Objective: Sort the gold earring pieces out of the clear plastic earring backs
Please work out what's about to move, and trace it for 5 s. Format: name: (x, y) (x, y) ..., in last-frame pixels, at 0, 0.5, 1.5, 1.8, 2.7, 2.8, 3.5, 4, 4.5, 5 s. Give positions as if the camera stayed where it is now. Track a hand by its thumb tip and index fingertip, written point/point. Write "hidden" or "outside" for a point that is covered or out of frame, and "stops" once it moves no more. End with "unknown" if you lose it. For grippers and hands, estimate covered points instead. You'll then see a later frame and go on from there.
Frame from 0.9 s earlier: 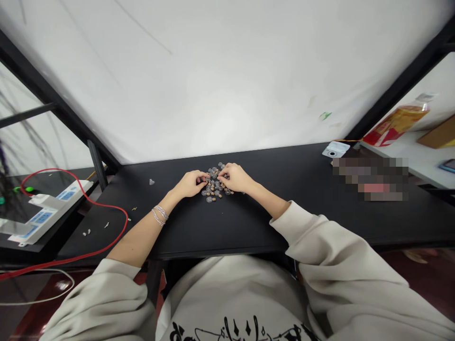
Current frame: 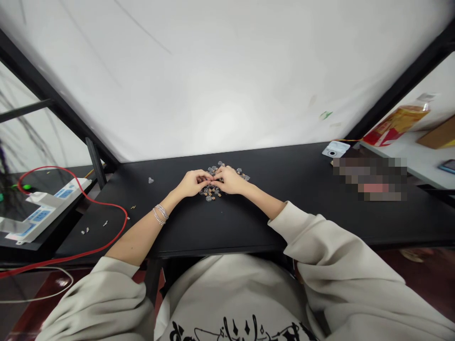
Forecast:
clear earring back with metal insert: hidden hidden (218, 175) (218, 176) (218, 176) (218, 176) (233, 132) stops
left hand: (211, 182)/(213, 180) (209, 175)/(209, 174) (217, 176)/(214, 175) (219, 179)/(214, 177) (218, 179)/(217, 176) (218, 178)/(216, 176) (235, 130)/(229, 132) (238, 134)/(235, 137) (237, 135)/(230, 140) (234, 137)/(235, 135)
right hand: (212, 183)/(210, 183) (228, 163)/(227, 162) (220, 177)/(220, 173) (220, 178)/(220, 174) (220, 177)/(219, 174) (221, 177)/(219, 174) (237, 140)/(239, 135) (235, 139)/(243, 135) stops

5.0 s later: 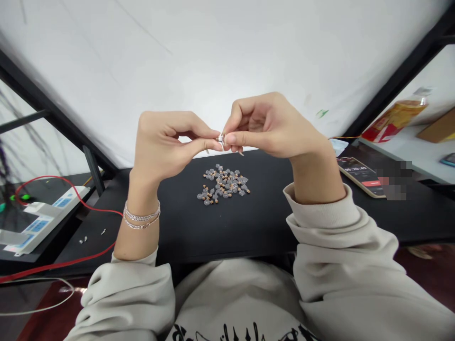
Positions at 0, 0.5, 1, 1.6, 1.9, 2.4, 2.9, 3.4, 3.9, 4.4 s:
clear earring back with metal insert: (222, 139) (217, 128) (218, 126) (223, 155) hidden hidden hidden hidden hidden hidden
small gold and clear earring piece: hidden hidden hidden hidden hidden hidden hidden (216, 158) (207, 134) (207, 128)
left hand: (224, 142)/(224, 141) (220, 133)/(216, 130) (224, 130)/(214, 128) (213, 164)/(210, 161) (208, 192)/(202, 188) (207, 188)/(204, 186) (206, 187)/(204, 185) (209, 163)/(208, 161) (211, 136)/(205, 134) (208, 130)/(202, 127)
right hand: (222, 146)/(233, 141) (215, 141)/(229, 132) (210, 137)/(232, 128) (227, 158)/(228, 152) (233, 172)/(229, 169) (228, 172)/(222, 171) (229, 178)/(235, 173) (219, 163)/(219, 160) (206, 143)/(208, 138) (205, 133)/(208, 129)

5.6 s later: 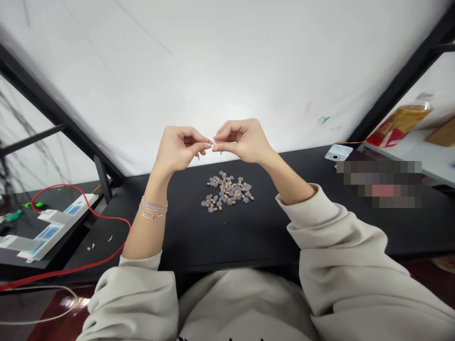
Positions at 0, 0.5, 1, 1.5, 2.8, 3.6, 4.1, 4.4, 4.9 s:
small clear earring back: hidden hidden hidden hidden (211, 186) (203, 177) stops
left hand: (214, 144)/(208, 146) (214, 148)/(210, 150) (218, 183)/(221, 179) (210, 179)/(214, 178) (212, 186)/(213, 185) (204, 178)/(205, 177) (202, 177)/(200, 178) (199, 175)/(198, 177) (199, 176)/(198, 182)
right hand: (210, 150)/(218, 143) (213, 151)/(216, 149) (230, 181)/(232, 176) (216, 190)/(216, 191) (212, 192)/(208, 186) (204, 178)/(205, 177) (199, 175)/(201, 174) stops

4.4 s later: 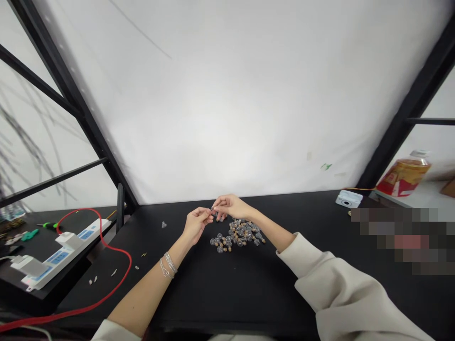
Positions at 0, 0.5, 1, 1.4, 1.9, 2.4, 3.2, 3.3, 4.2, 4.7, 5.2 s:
small clear earring back: (213, 210) (212, 212) (218, 217) (220, 219) (222, 216) (232, 187) (251, 187) (245, 189) hidden hidden hidden
left hand: (212, 210)/(210, 212) (211, 211)/(209, 216) (218, 215)/(216, 222) (223, 221)/(218, 226) (223, 220)/(222, 218) (282, 243)/(280, 246) (326, 299)/(316, 304) (297, 271)/(290, 274) (236, 238)/(228, 213) (235, 235)/(229, 215) (233, 243)/(227, 213)
right hand: (212, 209)/(213, 209) (211, 209)/(215, 212) (217, 216)/(220, 220) (216, 216)/(223, 224) (222, 212)/(225, 218) (234, 185)/(234, 190) (250, 186)/(253, 190) (247, 189)/(251, 194) (247, 216)/(247, 216) (240, 223)/(236, 219) (239, 225)/(235, 220)

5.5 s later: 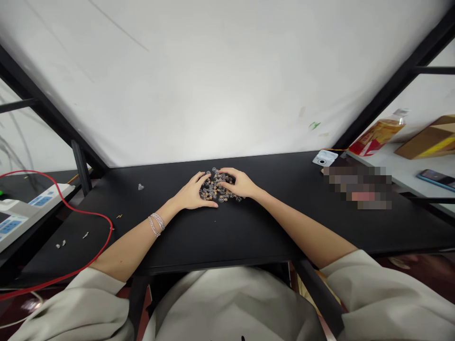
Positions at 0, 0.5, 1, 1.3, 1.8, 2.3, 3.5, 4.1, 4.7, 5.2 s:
pile of clear earring backs and gold pieces: (217, 188) (210, 194) (214, 193) (216, 191) (223, 189) (225, 190) (217, 186) stops
left hand: (215, 206)/(211, 174) (216, 205)/(209, 172) (215, 205)/(210, 173) (216, 205)/(212, 175) (219, 209)/(213, 176) (222, 206)/(224, 184) (204, 201)/(204, 176) (201, 192)/(202, 183) (199, 187)/(203, 182) (207, 186)/(207, 184)
right hand: (221, 183)/(217, 172) (204, 180)/(205, 170) (212, 177)/(210, 169) (228, 185)/(227, 167) (236, 203)/(228, 172) (239, 197)/(232, 184) (238, 193)/(239, 188) (235, 186)/(234, 186) (226, 190)/(226, 186) (220, 187)/(218, 184)

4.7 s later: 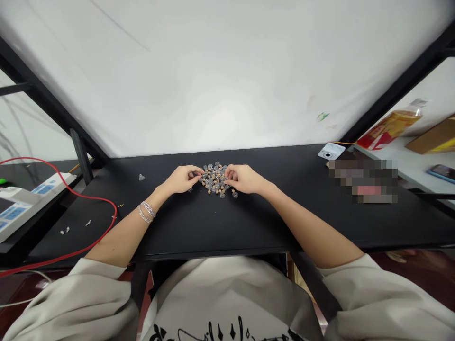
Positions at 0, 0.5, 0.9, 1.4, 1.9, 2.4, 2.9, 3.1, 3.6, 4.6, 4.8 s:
left hand: (200, 178)/(204, 174) (208, 177)/(208, 175) (215, 182)/(213, 177) (215, 180)/(213, 180) (213, 179)/(212, 181) (201, 172)/(202, 172) (188, 175)/(189, 174) (190, 177)/(186, 176) (184, 180)/(182, 176) (209, 183)/(211, 184) (198, 172)/(199, 171)
right hand: (227, 182)/(227, 178) (221, 178)/(219, 175) (218, 182)/(216, 178) (214, 185)/(212, 180) (218, 180)/(213, 181) (221, 178)/(216, 177) stops

